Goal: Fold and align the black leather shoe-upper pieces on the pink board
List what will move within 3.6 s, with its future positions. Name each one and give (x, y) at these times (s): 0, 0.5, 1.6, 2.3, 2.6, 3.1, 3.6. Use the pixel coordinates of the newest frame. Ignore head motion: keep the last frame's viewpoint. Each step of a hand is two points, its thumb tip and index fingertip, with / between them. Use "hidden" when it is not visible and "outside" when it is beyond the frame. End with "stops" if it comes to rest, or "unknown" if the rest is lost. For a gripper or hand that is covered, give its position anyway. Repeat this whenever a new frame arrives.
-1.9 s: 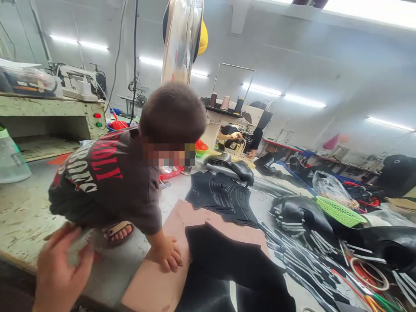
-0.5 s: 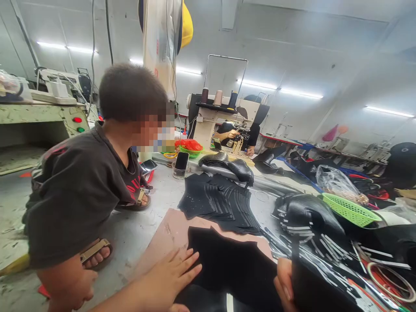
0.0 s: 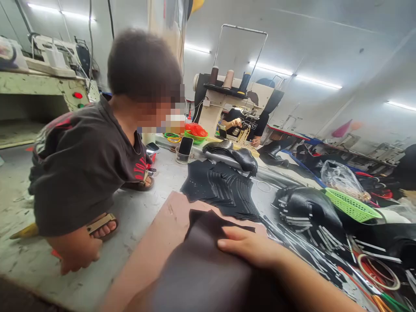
dark brown leather sheet: (202, 269) (185, 276) outside outside outside outside outside
right hand: (216, 246)/(207, 250) (200, 253)/(208, 256) (204, 266)/(214, 269) (205, 264)/(211, 266) stops

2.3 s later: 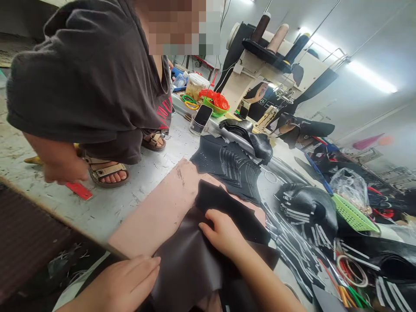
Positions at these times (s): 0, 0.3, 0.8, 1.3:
left hand: (140, 284)/(163, 273) (144, 277)/(166, 276) (135, 281)/(162, 276) (141, 292)/(155, 291)

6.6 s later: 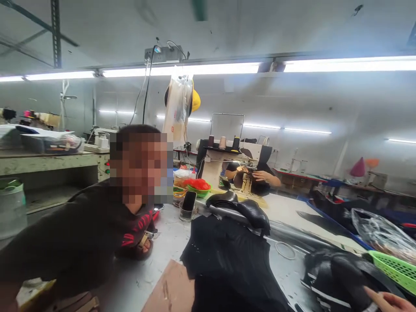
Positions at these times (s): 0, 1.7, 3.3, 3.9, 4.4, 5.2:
white tissue: hidden hidden hidden (162, 196) (158, 184) (166, 172)
left hand: (211, 268)/(208, 269) (57, 220)/(62, 220) unknown

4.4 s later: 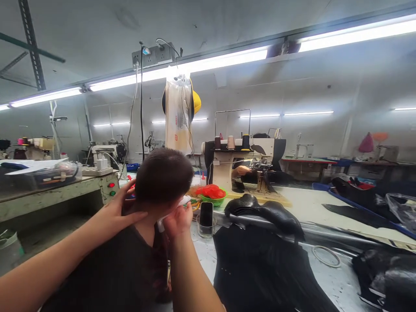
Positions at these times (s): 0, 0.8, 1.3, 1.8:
white tissue: (177, 208) (184, 193) (186, 190) (186, 188)
right hand: (186, 197)/(178, 195) (174, 189)/(180, 188) (180, 191)/(187, 191) (181, 191)/(186, 190)

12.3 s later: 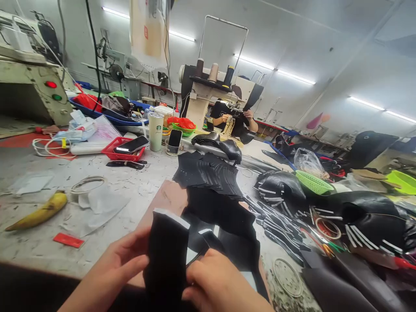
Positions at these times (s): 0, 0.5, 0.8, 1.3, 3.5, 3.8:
black leather upper with white patches: (202, 244) (184, 284) (174, 286) (186, 286) (203, 255) (212, 249)
small yellow banana: (42, 212) (42, 212) (42, 212) (42, 212) (42, 212) (151, 235)
left hand: (146, 251)/(158, 229) (129, 290)/(137, 277) (90, 279)/(93, 285) (87, 301)/(103, 301) (128, 270)/(137, 259) (137, 255)/(148, 235)
right hand: (187, 286)/(195, 290) (140, 247)/(140, 235) (110, 275)/(106, 269) (100, 291)/(91, 305) (245, 272)/(239, 242) unknown

